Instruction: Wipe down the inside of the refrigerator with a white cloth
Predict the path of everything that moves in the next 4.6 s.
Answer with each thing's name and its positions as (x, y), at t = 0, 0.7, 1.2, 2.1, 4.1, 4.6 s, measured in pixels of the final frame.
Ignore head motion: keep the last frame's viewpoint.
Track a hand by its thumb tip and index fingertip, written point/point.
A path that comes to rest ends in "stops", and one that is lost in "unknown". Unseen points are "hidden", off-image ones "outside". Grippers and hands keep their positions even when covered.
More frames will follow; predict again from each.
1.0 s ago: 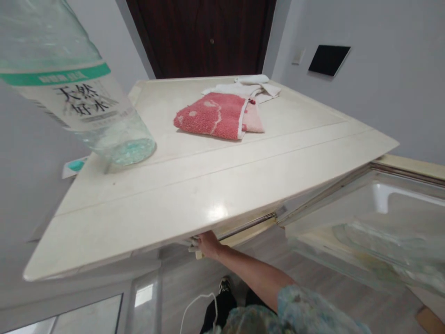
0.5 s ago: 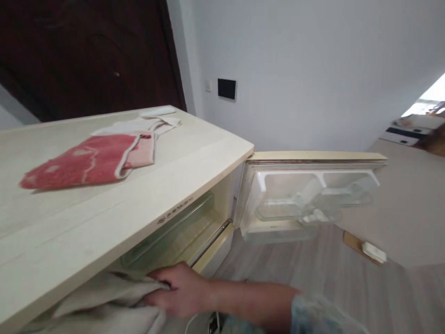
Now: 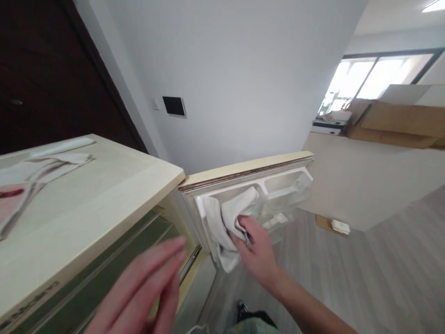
white cloth: (228, 223) (241, 199) (213, 218) (242, 200) (284, 191) (292, 191)
large refrigerator door with clear shelves: (254, 204) (242, 204) (238, 206) (237, 214) stops
left hand: (188, 248)/(199, 222) (232, 173)/(224, 173) (232, 174)/(224, 173) (231, 175)/(224, 176) stops
right hand: (231, 236)/(227, 230) (248, 193)/(244, 189) (216, 217)/(214, 216) (238, 205)/(237, 204) (293, 188)/(286, 186) (307, 191)/(305, 183)

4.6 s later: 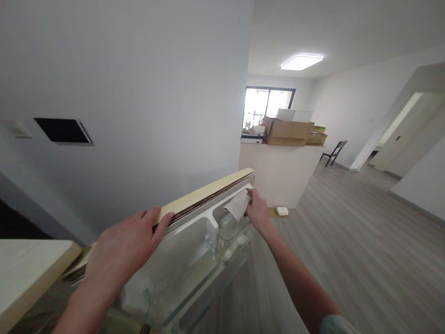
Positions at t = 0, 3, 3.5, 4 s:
white cloth: (238, 204) hidden (228, 251) hidden

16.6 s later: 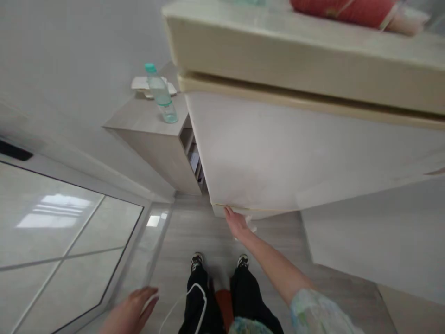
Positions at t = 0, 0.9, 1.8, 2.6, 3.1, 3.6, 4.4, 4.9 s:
white cloth: (250, 225) (226, 216) (224, 222) (265, 306) hidden hidden (261, 303) (243, 286)
small freezer door with ribbed cream lining: (254, 215) (245, 213) (243, 226) (258, 259) (291, 280) (297, 280) (308, 279) (308, 279)
left hand: (160, 290)/(159, 288) (215, 202)/(212, 199) (217, 207)/(214, 204) (231, 299)/(231, 289) (244, 315)/(248, 316) (243, 289)/(242, 289) (254, 294)/(259, 280) (239, 266)/(238, 261)
right hand: (233, 219)/(223, 209) (229, 210)/(226, 205) (227, 212)/(227, 209) (258, 285)/(255, 282) (317, 323)/(318, 316) unknown

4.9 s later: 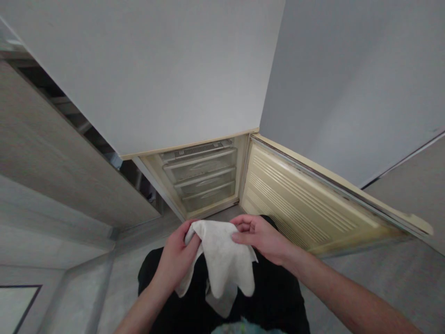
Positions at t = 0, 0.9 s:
left hand: (201, 230)/(202, 227) (191, 253)/(188, 249)
right hand: (229, 239)/(228, 228) (242, 261)/(239, 248)

